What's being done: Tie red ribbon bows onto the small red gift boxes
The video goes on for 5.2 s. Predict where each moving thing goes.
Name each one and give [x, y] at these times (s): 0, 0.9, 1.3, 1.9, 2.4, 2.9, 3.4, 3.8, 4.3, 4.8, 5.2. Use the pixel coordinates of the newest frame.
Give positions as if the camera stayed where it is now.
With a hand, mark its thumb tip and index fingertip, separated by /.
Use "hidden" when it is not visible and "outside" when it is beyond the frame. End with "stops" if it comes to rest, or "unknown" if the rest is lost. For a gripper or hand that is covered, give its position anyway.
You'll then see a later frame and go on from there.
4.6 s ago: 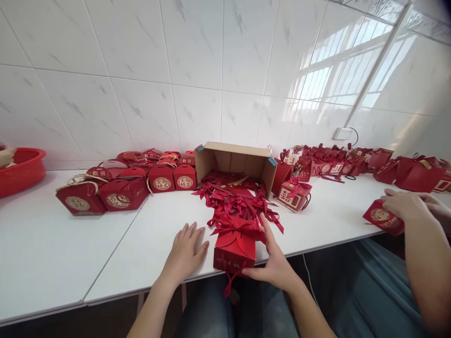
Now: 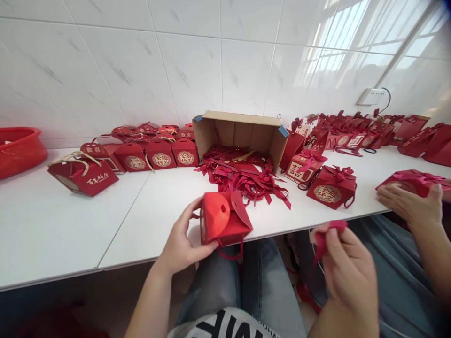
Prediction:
red gift box with red cord handle: [225, 218] [218, 215] [218, 215] [218, 215] [218, 215] [223, 212] [240, 220] [254, 228] [264, 234] [267, 236] [262, 234]
red satin ribbon: [326, 237] [259, 285] [246, 268] [245, 289] [249, 268] [275, 244] [273, 242] [276, 243] [279, 257] [276, 257] [276, 241]
left hand: [214, 239]/[203, 199] [229, 284]/[242, 253] [233, 260]/[223, 285] [237, 285]/[234, 295] [251, 260]/[247, 275] [245, 221]/[198, 198] [251, 243]/[208, 207] [258, 254]/[227, 218] [262, 258]/[238, 223] [264, 260]/[243, 230] [261, 255]/[243, 222]
right hand: [335, 207]/[331, 214] [264, 280]/[260, 292] [256, 267]/[258, 281] [258, 299]/[243, 293] [255, 270]/[257, 287] [280, 235]/[275, 251] [278, 242]/[271, 254] [278, 243]/[273, 256] [280, 242]/[281, 266] [281, 236]/[288, 215] [277, 236]/[278, 213]

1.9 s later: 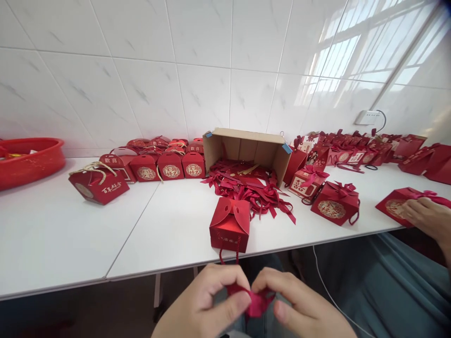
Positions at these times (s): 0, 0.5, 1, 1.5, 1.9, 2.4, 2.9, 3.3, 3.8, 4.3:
red gift box with red cord handle: [230, 225] [230, 225] [232, 222] [251, 230] [265, 239] [274, 245] [277, 248] [272, 244] [261, 242] [253, 242]
red satin ribbon: [255, 302] [259, 281] [285, 258] [283, 255] [287, 256] [290, 270] [287, 270] [286, 254] [278, 274] [265, 272]
left hand: [250, 294]/[246, 306] [263, 270]/[258, 286] [254, 232]/[210, 208] [260, 255]/[222, 216] [268, 266]/[240, 227] [271, 270]/[251, 232] [273, 273]/[257, 239] [270, 268]/[256, 231] [261, 263]/[244, 219] [254, 256]/[257, 250]
right hand: [271, 311]/[253, 306] [267, 281]/[268, 300] [289, 247]/[284, 263] [288, 253]/[281, 266] [287, 255]/[283, 268] [290, 254]/[291, 279] [290, 248]/[296, 227] [286, 248]/[287, 225] [290, 253]/[291, 254] [270, 263]/[270, 272]

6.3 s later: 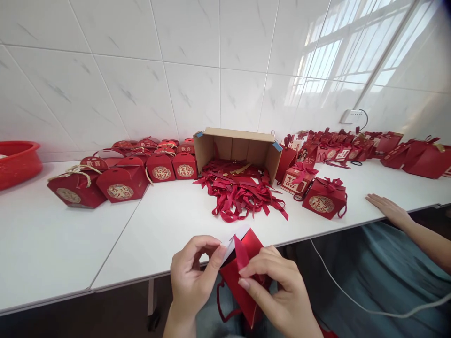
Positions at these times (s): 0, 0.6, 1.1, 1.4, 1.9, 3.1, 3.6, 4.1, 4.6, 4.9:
red gift box with red cord handle: [245, 277] [242, 282] [246, 276] [247, 273] [246, 275] [234, 227] stops
red satin ribbon: [242, 255] [239, 268] [243, 250] [242, 249] [236, 256] [236, 208] [234, 204] stops
left hand: [222, 247]/[221, 246] [224, 272]/[231, 257] [226, 260]/[233, 244] [220, 255]/[220, 226] [207, 228]/[200, 218] [197, 228]/[202, 227] [201, 230]/[201, 228] [201, 233]/[208, 235] [194, 218]/[201, 217] [198, 195]/[202, 200]
right hand: [241, 280]/[242, 281] [242, 289]/[242, 292] [251, 271]/[246, 263] [256, 265]/[253, 252] [255, 257]/[251, 253] [259, 242]/[253, 242] [261, 234]/[254, 226] [259, 238]/[257, 229] [290, 217]/[289, 209] [300, 207]/[302, 206]

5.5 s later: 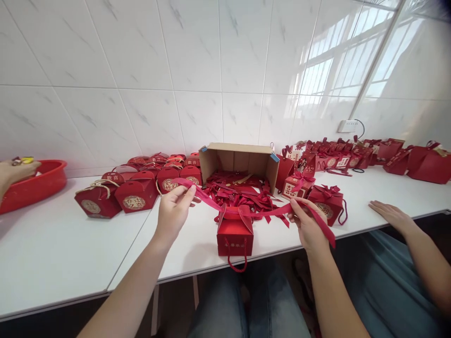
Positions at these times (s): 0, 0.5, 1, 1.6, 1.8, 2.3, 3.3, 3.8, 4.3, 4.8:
red satin ribbon: [236, 212] [235, 212] [235, 219] [237, 221] [237, 222] [236, 221] [234, 209] stops
left hand: [197, 187]/[198, 194] [195, 228]/[192, 241] [197, 235]/[197, 242] [199, 238]/[199, 245] [200, 238]/[199, 245] [195, 235]/[197, 235] [192, 172]/[187, 173] [222, 154]/[217, 156] [227, 144]/[224, 146] [231, 145]/[232, 144]
right hand: [291, 200]/[292, 198] [288, 215]/[284, 215] [279, 229]/[277, 226] [279, 229]/[278, 231] [278, 228]/[279, 235] [280, 230]/[287, 226] [287, 185]/[295, 181] [257, 166]/[254, 168] [262, 150]/[258, 151] [256, 142]/[251, 144]

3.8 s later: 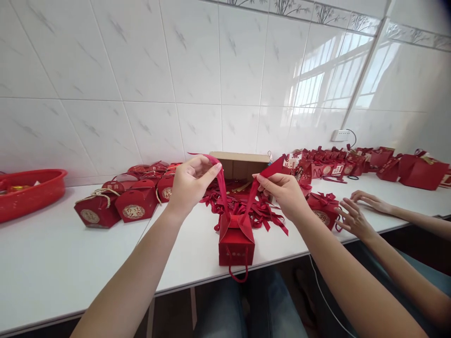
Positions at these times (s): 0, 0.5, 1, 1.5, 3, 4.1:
red satin ribbon: [236, 214] [238, 214] [237, 215] [238, 215] [245, 183] [243, 188]
left hand: [224, 165]/[219, 167] [228, 156]/[225, 157] [232, 157]/[232, 156] [234, 157]/[234, 156] [248, 161]/[238, 159] [222, 177]/[219, 172]
right hand: [256, 176]/[253, 178] [260, 162]/[257, 162] [255, 154]/[250, 156] [255, 154]/[249, 156] [249, 163]/[247, 167] [276, 182]/[267, 176]

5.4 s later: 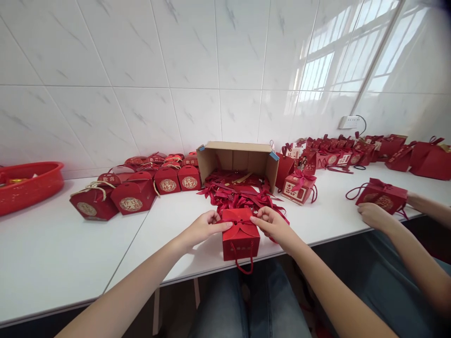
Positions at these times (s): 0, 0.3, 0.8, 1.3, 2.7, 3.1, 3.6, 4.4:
red satin ribbon: [240, 222] [239, 223] [239, 218] [243, 211] [245, 199] [240, 211] stops
left hand: [234, 222]/[219, 222] [231, 224]/[213, 226] [232, 222]/[223, 210] [247, 203]/[243, 205] [244, 189]/[248, 190] [237, 209]/[235, 211] [243, 216]/[239, 215] [237, 214]/[238, 213]
right hand: [251, 216]/[260, 218] [258, 221]/[267, 218] [269, 214]/[264, 215] [244, 212]/[243, 204] [239, 211]/[238, 225] [241, 211]/[240, 217] [243, 211]/[245, 208] [243, 216]/[241, 216]

